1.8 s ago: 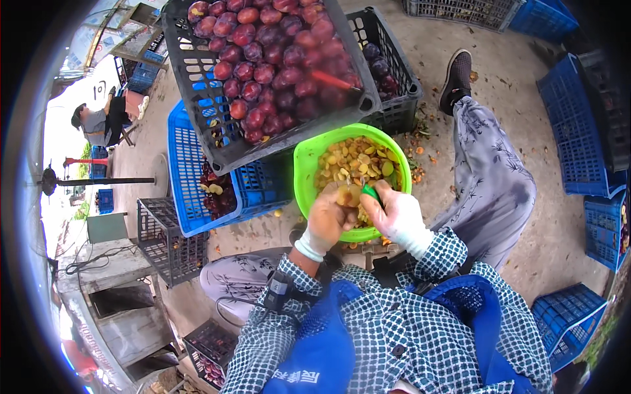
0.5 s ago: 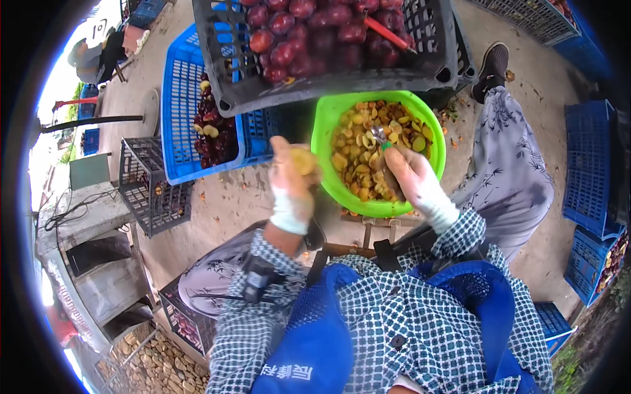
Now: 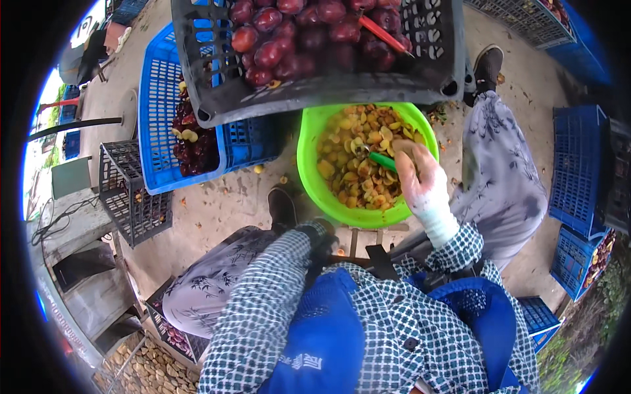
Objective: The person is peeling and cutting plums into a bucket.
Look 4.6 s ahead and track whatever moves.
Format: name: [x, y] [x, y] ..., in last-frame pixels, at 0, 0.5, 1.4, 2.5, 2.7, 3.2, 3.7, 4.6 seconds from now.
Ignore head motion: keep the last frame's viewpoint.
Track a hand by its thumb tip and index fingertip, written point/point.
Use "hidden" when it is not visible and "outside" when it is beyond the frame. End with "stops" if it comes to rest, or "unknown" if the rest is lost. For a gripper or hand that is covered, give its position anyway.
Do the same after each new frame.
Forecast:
red-handled curved knife: [383, 34] [383, 34] hidden [366, 217] [375, 225] [370, 204] [379, 183] [390, 214]
yellow-fleshed plum half: [253, 196] [226, 210] hidden hidden hidden hidden hidden hidden
dark purple plum: hidden hidden hidden [317, 178] [325, 183] [336, 173] [340, 172] [348, 152]
left hand: [332, 216]/[331, 211] [222, 212]/[227, 205] [265, 57]/[243, 49] [265, 260]/[321, 181] [291, 287]/[334, 189] [343, 272]/[351, 178] [361, 247]/[370, 177] [338, 214]/[347, 153]
right hand: [399, 160]/[398, 147] [373, 166]/[369, 158] [373, 39]/[374, 32] [367, 275]/[366, 220] [373, 277]/[382, 238] [371, 239]/[391, 230] [376, 222]/[375, 211] [387, 248]/[393, 234]

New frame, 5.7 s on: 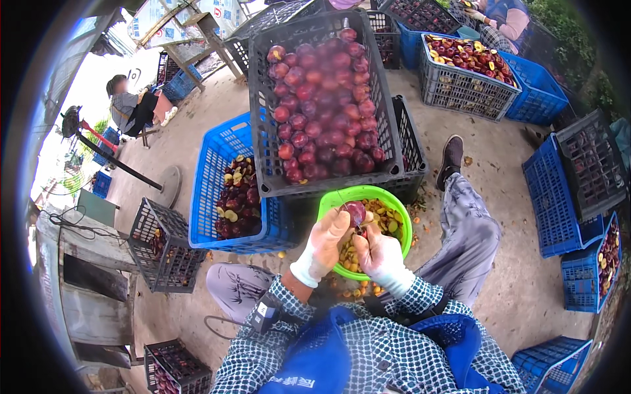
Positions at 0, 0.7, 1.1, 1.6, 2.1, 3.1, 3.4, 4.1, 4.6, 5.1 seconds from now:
red-handled curved knife: [358, 227] [368, 202] [381, 200] [405, 181] [381, 200] [379, 213] [370, 215] [364, 223] [360, 225] [372, 210]
dark purple plum: [354, 213] [359, 219] [341, 228] [341, 228] hidden hidden hidden hidden hidden hidden
dark purple plum: hidden hidden hidden hidden [357, 203] [359, 208] [352, 202] [362, 208] [358, 208] [363, 228]
left hand: [345, 217]/[355, 204] [342, 221]/[355, 204] [321, 198]/[334, 189] [345, 130]/[333, 127] [350, 203]/[357, 183] [351, 206]/[359, 190] [342, 204]/[348, 186] [346, 206]/[361, 193] [352, 214]/[353, 200] [345, 214]/[363, 214]
right hand: [356, 238]/[361, 228] [356, 222]/[363, 208] [378, 211]/[373, 203] [402, 196]/[395, 194] [379, 215]/[375, 210] [378, 225]/[369, 236] [368, 228]/[369, 227] [361, 234]/[365, 220] [357, 236]/[361, 231] [355, 243]/[377, 213]

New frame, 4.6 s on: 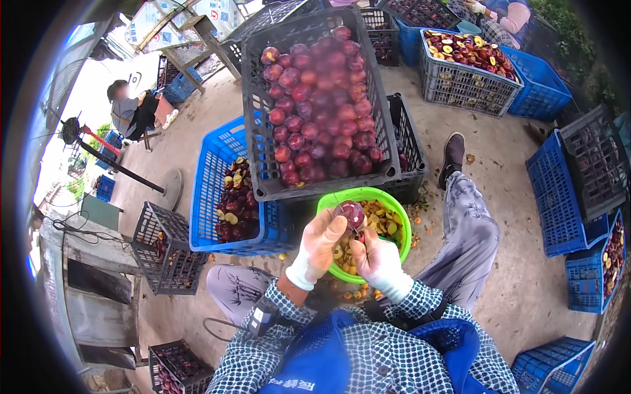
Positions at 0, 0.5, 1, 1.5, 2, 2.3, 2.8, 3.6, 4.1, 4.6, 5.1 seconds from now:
red-handled curved knife: [355, 230] [366, 216] [373, 215] [372, 223] [388, 206] [383, 207] [384, 211] [391, 215] [393, 208] [405, 194] [369, 215]
dark purple plum: [351, 214] [357, 234] [358, 234] [362, 233] [375, 225] [367, 224] [363, 223] [368, 233] hidden hidden hidden
reddish-purple plum: hidden hidden hidden hidden hidden hidden hidden hidden hidden [354, 145] [356, 216]
left hand: [344, 221]/[347, 206] [338, 220]/[358, 220] [356, 237]/[357, 219] [339, 221]/[362, 228] [312, 217]/[335, 222] [214, 197]/[217, 196] [245, 198]/[254, 201] [349, 234]/[358, 241] [293, 160]/[279, 146] [347, 144]/[355, 138] [343, 210]/[359, 201]
right hand: [351, 242]/[357, 236] [349, 250]/[372, 218] [351, 247]/[362, 220] [360, 232]/[362, 219] [392, 216]/[368, 217] [383, 222]/[366, 213] [370, 229]/[364, 211] [373, 222]/[357, 227] [378, 219]/[380, 204] [398, 208]/[390, 201] [369, 232]/[371, 227]

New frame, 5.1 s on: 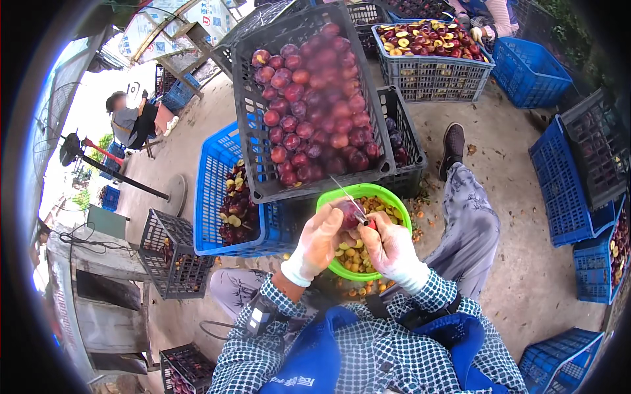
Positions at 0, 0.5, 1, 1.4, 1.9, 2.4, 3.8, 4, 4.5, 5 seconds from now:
red-handled curved knife: [361, 214] [365, 221] [373, 212] [359, 221] [362, 224] [355, 225] [365, 220] [386, 201] [410, 192] [376, 208]
reddish-purple plum: [348, 215] [353, 214] [343, 196] [344, 202] [357, 209] [347, 212] [356, 227] hidden hidden hidden
left hand: [333, 210]/[350, 199] [349, 214]/[357, 206] [338, 203]/[342, 183] [340, 209]/[341, 188] [348, 210]/[355, 196] [348, 221]/[342, 200] [331, 210]/[356, 216] [329, 169]/[342, 170] [352, 128]/[344, 120] [340, 214]/[355, 208]
right hand: [360, 231]/[363, 226] [358, 231]/[366, 225] [371, 229]/[368, 235] [358, 233]/[364, 230] [360, 234]/[363, 227] [352, 242]/[352, 242] [359, 232]/[357, 218] [371, 219]/[373, 202] [399, 204]/[392, 195] [363, 233]/[370, 213]

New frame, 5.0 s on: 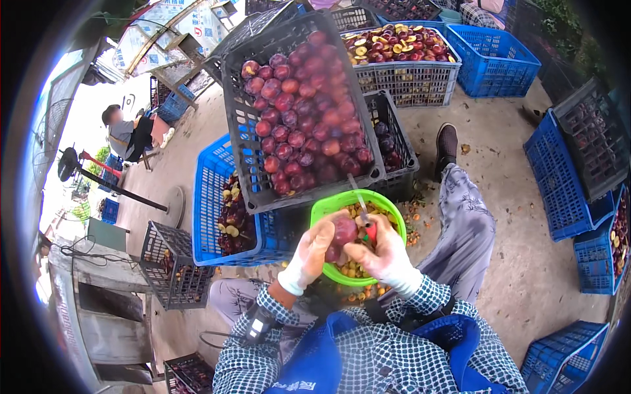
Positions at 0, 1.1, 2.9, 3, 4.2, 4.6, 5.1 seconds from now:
red-handled curved knife: [365, 215] [355, 230] [351, 238] [350, 238] [349, 237] [357, 224] [376, 213]
red plum: [342, 230] [345, 236] [332, 223] [331, 223] [338, 226] [349, 242] [340, 244]
left hand: [330, 223]/[345, 216] [336, 230]/[347, 229] [332, 229]/[334, 217] [332, 228]/[333, 217] [342, 237]/[332, 215] [337, 240]/[345, 220] [325, 230]/[357, 239]
right hand: [353, 240]/[360, 220] [352, 245]/[361, 242] [348, 250]/[356, 244] [348, 250]/[356, 244] [341, 251]/[351, 244] [340, 254]/[353, 228] [361, 237]/[355, 229]

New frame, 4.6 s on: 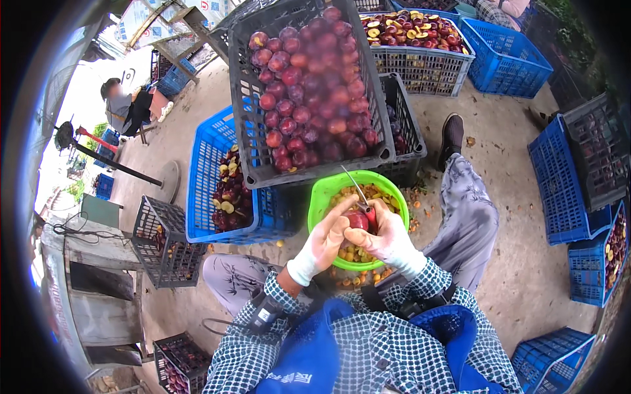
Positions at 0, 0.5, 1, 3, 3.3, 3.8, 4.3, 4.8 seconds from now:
red-handled curved knife: [366, 204] [387, 193] [379, 204] [373, 204] [365, 207] [378, 198] [364, 214] [356, 217]
light red plum: hidden hidden hidden [350, 204] [349, 210] [352, 220] [345, 202] [346, 203]
left hand: [344, 220]/[353, 200] [330, 209]/[362, 221] [289, 205]/[296, 201] [332, 196]/[355, 182] [334, 200]/[358, 198] [346, 185]/[367, 207] [347, 210]/[348, 192] [346, 208]/[351, 194]
right hand: [346, 234]/[360, 208] [371, 217]/[363, 209] [365, 220]/[365, 202] [369, 221]/[365, 220] [364, 222]/[365, 216] [368, 219]/[361, 213] [364, 225]/[368, 214] [357, 230]/[362, 222]

